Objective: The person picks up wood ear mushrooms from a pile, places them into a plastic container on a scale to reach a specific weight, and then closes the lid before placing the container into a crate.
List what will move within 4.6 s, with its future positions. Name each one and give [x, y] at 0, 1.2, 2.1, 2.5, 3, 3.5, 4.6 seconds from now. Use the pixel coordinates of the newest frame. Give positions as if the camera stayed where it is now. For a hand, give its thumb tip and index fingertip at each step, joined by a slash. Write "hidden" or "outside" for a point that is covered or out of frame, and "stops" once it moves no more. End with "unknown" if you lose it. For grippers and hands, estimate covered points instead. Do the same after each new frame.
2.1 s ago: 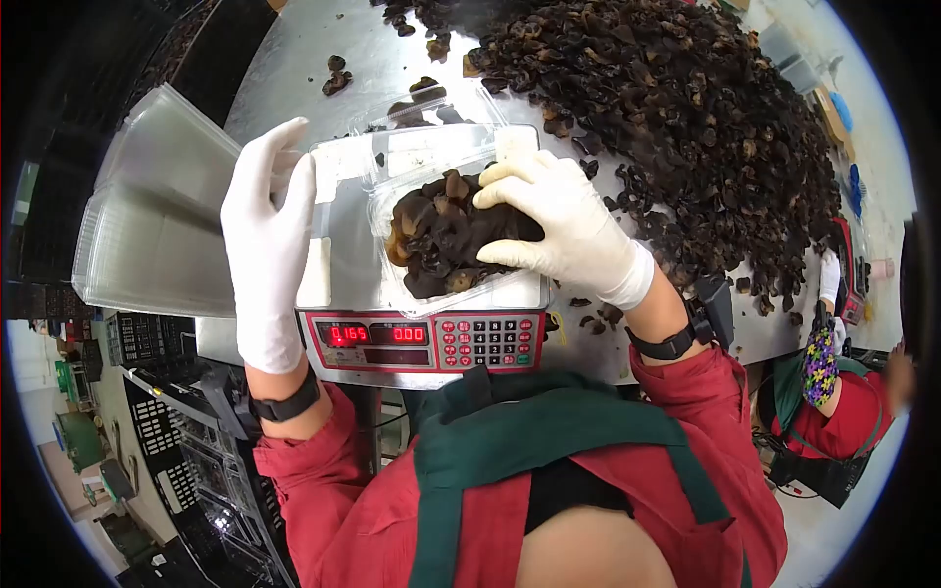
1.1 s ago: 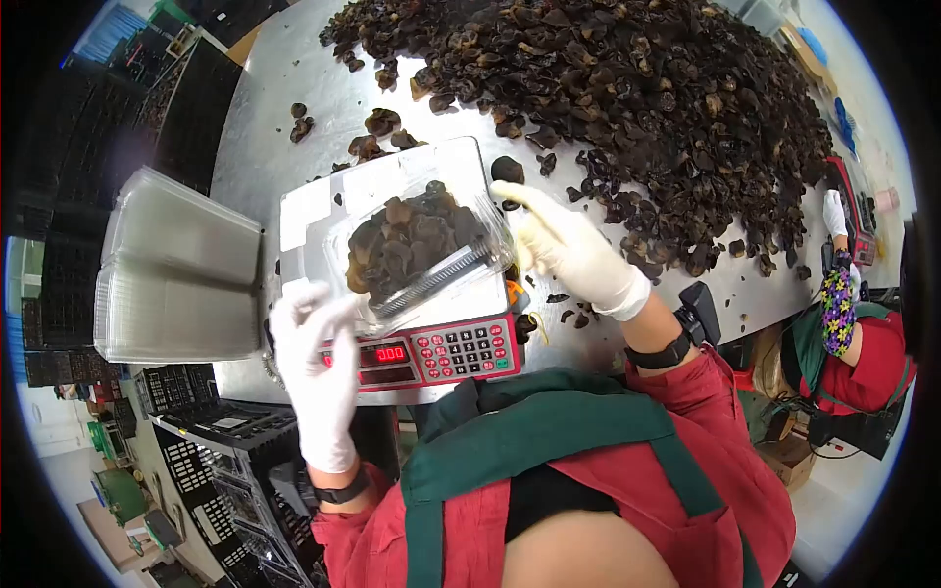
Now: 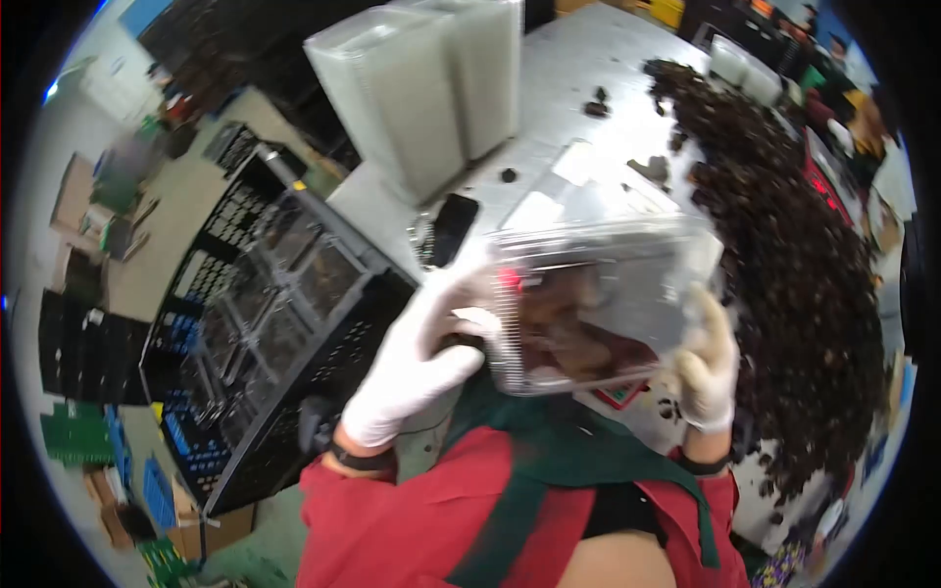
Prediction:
clear plastic clamshell container of mushrooms: [595, 307] [592, 320] [595, 301] [621, 301] [637, 300] [639, 270] [641, 254]
left hand: [491, 358]/[482, 258] [536, 338]/[505, 265] [557, 314]/[522, 242] [596, 303]/[575, 245] [627, 318]/[601, 251] [589, 306]/[574, 238] [600, 291]/[581, 241]
right hand: [680, 353]/[692, 286] [678, 357]/[680, 297] [672, 339]/[673, 287] [700, 321]/[693, 288] [706, 317]/[698, 286] [701, 314]/[703, 287] [624, 289]/[631, 265]

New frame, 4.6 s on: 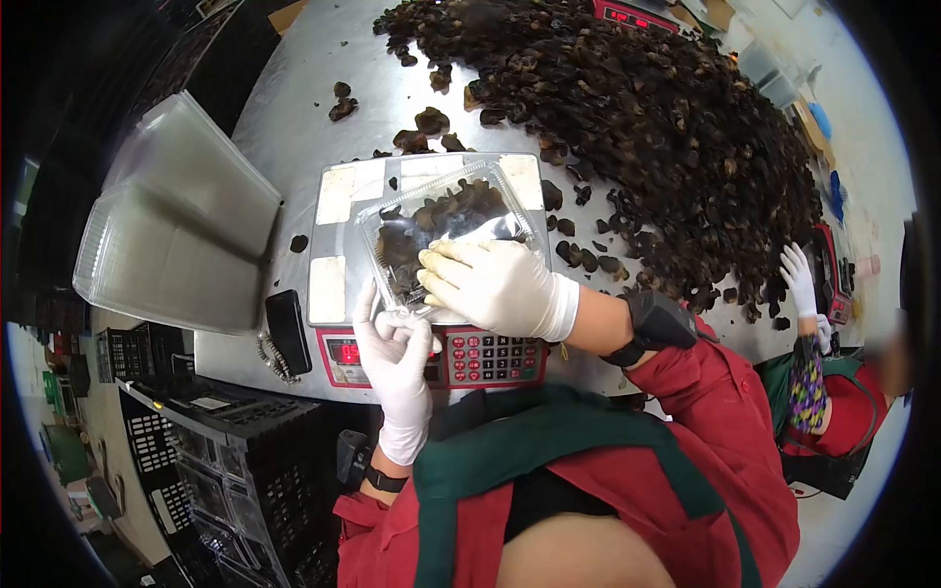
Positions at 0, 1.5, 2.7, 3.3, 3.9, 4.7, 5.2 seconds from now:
brown wood ear mushroom piece: hidden [458, 226] [649, 326] hidden hidden hidden hidden
small dark wood ear mushroom piece: hidden hidden [590, 260] [590, 260] [587, 233] [640, 265] [572, 163]
left hand: [420, 321]/[372, 283] [398, 327]/[363, 295] [440, 327]/[444, 301] [443, 309]/[446, 269] [409, 395]/[400, 357] [403, 377]/[403, 347] [361, 423]/[352, 406]
right hand: [441, 303]/[429, 276] [442, 237]/[457, 210] [648, 337]/[648, 321] [597, 281]/[598, 253] [593, 229]/[579, 243] [637, 281]/[627, 261] [575, 163]/[564, 158]

